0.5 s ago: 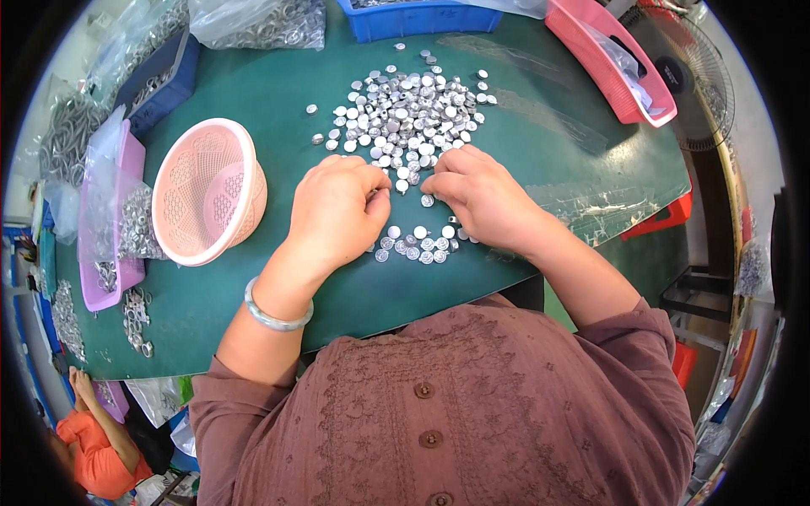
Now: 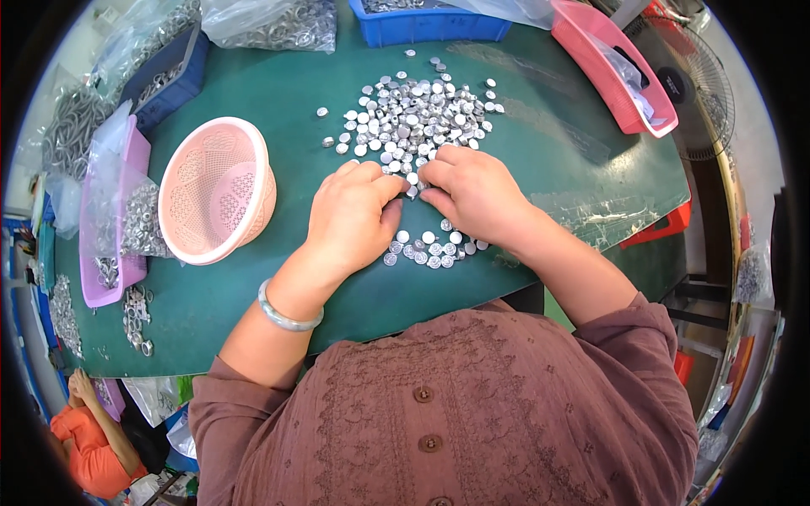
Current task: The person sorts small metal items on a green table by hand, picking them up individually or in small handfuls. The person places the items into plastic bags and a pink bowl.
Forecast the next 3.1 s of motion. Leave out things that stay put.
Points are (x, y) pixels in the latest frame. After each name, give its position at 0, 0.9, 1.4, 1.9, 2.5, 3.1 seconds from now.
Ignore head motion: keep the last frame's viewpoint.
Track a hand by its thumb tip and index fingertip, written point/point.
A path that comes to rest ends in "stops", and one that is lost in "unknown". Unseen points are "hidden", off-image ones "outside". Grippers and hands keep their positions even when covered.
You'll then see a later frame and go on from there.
small round silver button: hidden (383, 191) (368, 197) (375, 205) (376, 208) (377, 211)
left hand: (392, 200)/(403, 188) (376, 197)/(376, 182) (362, 211)/(359, 190) (378, 211)/(382, 189) (370, 188)/(364, 179) (371, 190)/(373, 177)
right hand: (429, 194)/(431, 186) (442, 201)/(432, 187) (403, 188)/(399, 179) (420, 194)/(420, 189) (424, 180)/(416, 173) (426, 187)/(415, 180)

